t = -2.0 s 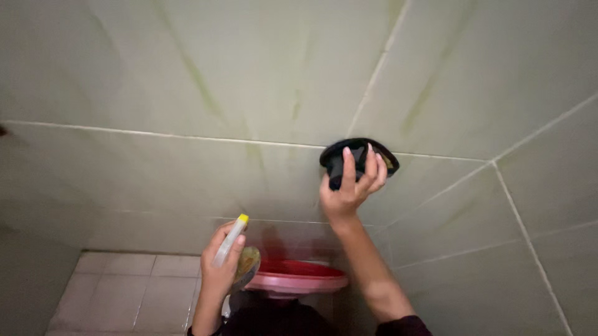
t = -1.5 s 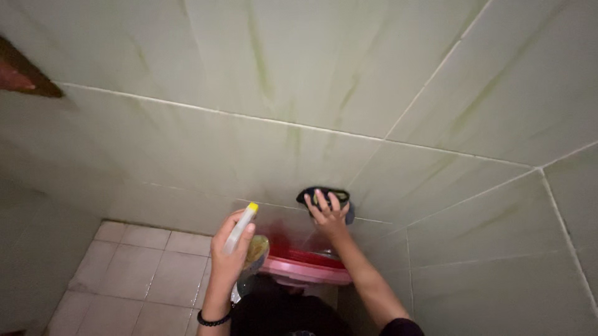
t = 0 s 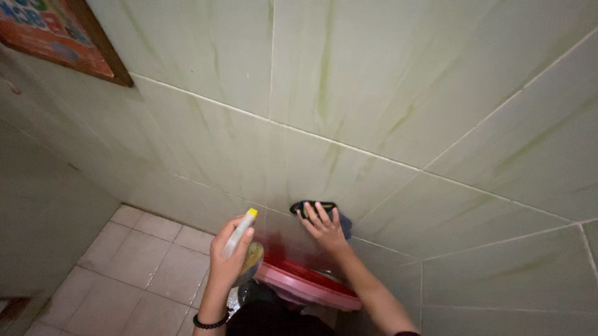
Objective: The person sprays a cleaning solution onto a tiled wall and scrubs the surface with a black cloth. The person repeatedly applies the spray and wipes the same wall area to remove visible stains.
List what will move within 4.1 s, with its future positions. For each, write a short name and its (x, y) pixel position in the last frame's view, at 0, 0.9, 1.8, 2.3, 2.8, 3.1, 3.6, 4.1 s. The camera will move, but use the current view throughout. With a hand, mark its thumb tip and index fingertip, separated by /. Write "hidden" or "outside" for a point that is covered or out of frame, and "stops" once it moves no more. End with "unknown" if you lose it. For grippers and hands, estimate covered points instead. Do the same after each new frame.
black cloth: (318, 213) (328, 151) (295, 215) (293, 201) (374, 159) (421, 169) (475, 188) (398, 147)
clear spray bottle with yellow nozzle: (246, 250) (237, 249) (226, 246) (222, 248) (262, 217) (281, 210) (294, 211) (313, 201)
left hand: (251, 229)/(249, 221) (240, 228)/(239, 221) (228, 226)/(226, 218) (225, 224)/(225, 214) (265, 197)/(268, 189) (282, 187)/(291, 177) (301, 192)/(311, 185) (323, 177)/(336, 173)
right hand: (310, 221)/(300, 211) (308, 169)/(299, 143) (283, 225)/(277, 215) (287, 216)/(282, 212) (362, 170)/(355, 153) (405, 172)/(408, 154) (469, 191)/(492, 177) (379, 156)/(395, 136)

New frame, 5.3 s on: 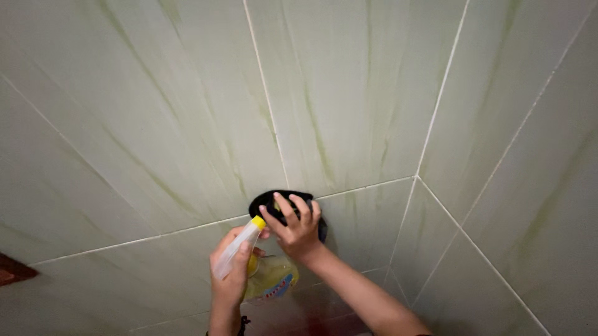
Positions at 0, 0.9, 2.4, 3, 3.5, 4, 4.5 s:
black cloth: (285, 211) (384, 160) (347, 140) (326, 194) (311, 151) (317, 203) (299, 173)
clear spray bottle with yellow nozzle: (261, 264) (234, 266) (249, 254) (250, 250) (254, 258) (255, 259) (248, 264)
left hand: (246, 239)/(258, 227) (216, 242)/(230, 229) (240, 221)/(253, 212) (236, 218)/(249, 210) (241, 228)/(253, 221) (245, 229)/(256, 222) (238, 232)/(248, 224)
right hand: (272, 218)/(265, 205) (379, 159)/(384, 140) (338, 147)/(341, 122) (314, 202)/(306, 192) (303, 160)/(291, 142) (313, 214)/(303, 203) (295, 182)/(285, 168)

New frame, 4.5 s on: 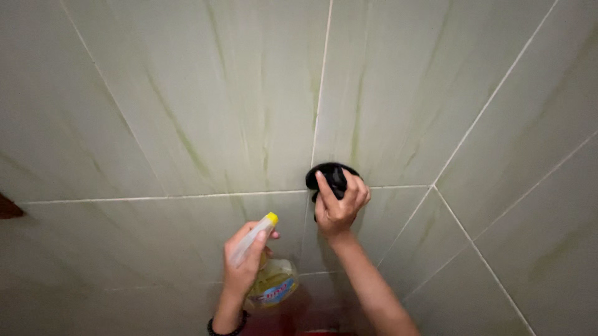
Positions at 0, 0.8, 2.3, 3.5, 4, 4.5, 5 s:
black cloth: (332, 183) (364, 203) (508, 100) (458, 123) (414, 203) (451, 151) (536, 46)
clear spray bottle with yellow nozzle: (266, 266) (273, 261) (385, 242) (368, 250) (348, 264) (375, 234) (402, 195)
left hand: (263, 231)/(272, 225) (272, 225)/(283, 221) (392, 183)/(395, 178) (378, 187)/(381, 183) (353, 212)/(357, 210) (387, 170)/(386, 166) (426, 108)/(421, 112)
right hand: (325, 191)/(320, 176) (360, 203)/(377, 189) (469, 103)/(486, 76) (437, 126)/(442, 99) (389, 208)/(397, 189) (426, 151)/(437, 128) (496, 40)/outside

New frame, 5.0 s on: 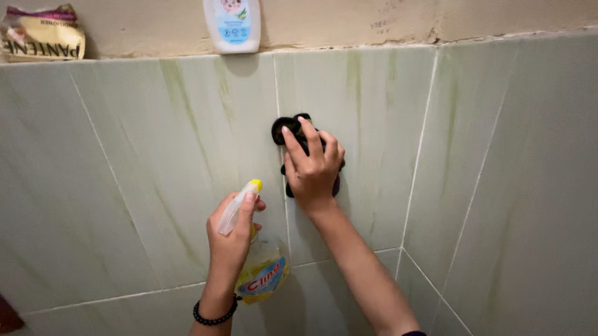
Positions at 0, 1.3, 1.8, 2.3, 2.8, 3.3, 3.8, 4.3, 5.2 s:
black cloth: (308, 151) (355, 235) (342, 187) (397, 47) (323, 61) (374, 64) (328, 94) (299, 149) (299, 102)
clear spray bottle with yellow nozzle: (254, 250) (252, 293) (249, 284) (230, 202) (232, 203) (235, 213) (240, 227) (231, 248) (223, 232)
left hand: (250, 194)/(260, 195) (247, 239)/(258, 241) (249, 228)/(258, 231) (213, 137)/(230, 137) (215, 136)/(239, 141) (219, 152)/(240, 155) (231, 167)/(248, 170) (220, 194)/(237, 192) (218, 166)/(235, 174)
right hand: (291, 151)/(285, 130) (350, 228)/(361, 215) (340, 181)/(348, 173) (396, 25)/(410, 14) (305, 47)/(312, 24) (375, 47)/(383, 26) (313, 88)/(313, 62) (283, 148)/(276, 130) (286, 95)/(284, 75)

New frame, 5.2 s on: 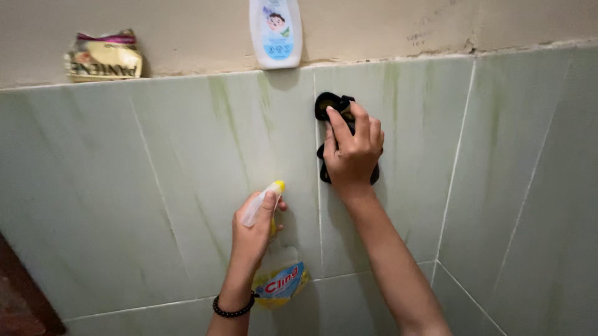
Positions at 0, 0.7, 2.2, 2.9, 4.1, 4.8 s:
black cloth: (344, 133) (352, 261) outside outside outside (319, 314)
clear spray bottle with yellow nozzle: (274, 254) outside outside outside outside outside
left hand: (270, 192)/(282, 199) (261, 291)/(272, 289) outside outside outside outside
right hand: (331, 127)/(331, 110) (349, 254)/(355, 243) outside/(327, 333) outside outside (306, 324)/(311, 305)

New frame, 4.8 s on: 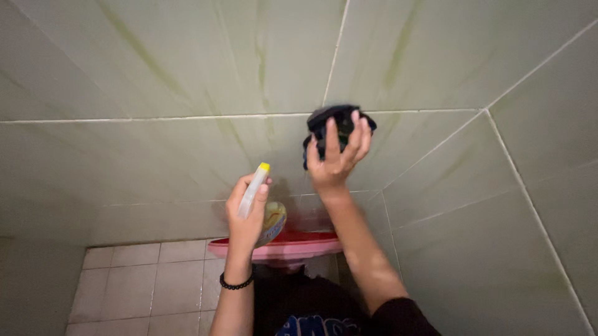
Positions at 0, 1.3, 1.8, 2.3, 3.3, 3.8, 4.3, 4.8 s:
black cloth: (337, 131) (300, 144) (297, 183) (272, 130) (236, 188) (211, 165) (249, 200) (241, 177)
clear spray bottle with yellow nozzle: (264, 209) (241, 223) (227, 229) (214, 242) (181, 259) (185, 257) (178, 260) (180, 255)
left hand: (264, 185)/(265, 177) (237, 197)/(235, 190) (219, 204)/(219, 197) (199, 218)/(200, 211) (160, 238)/(160, 231) (165, 235)/(167, 230) (160, 238)/(163, 234) (164, 232)/(165, 228)
right hand: (316, 136)/(331, 120) (279, 154)/(276, 138) (286, 194)/(278, 189) (272, 148)/(253, 128) (233, 201)/(217, 194) (197, 175)/(185, 167) (241, 212)/(226, 201) (238, 189)/(229, 185)

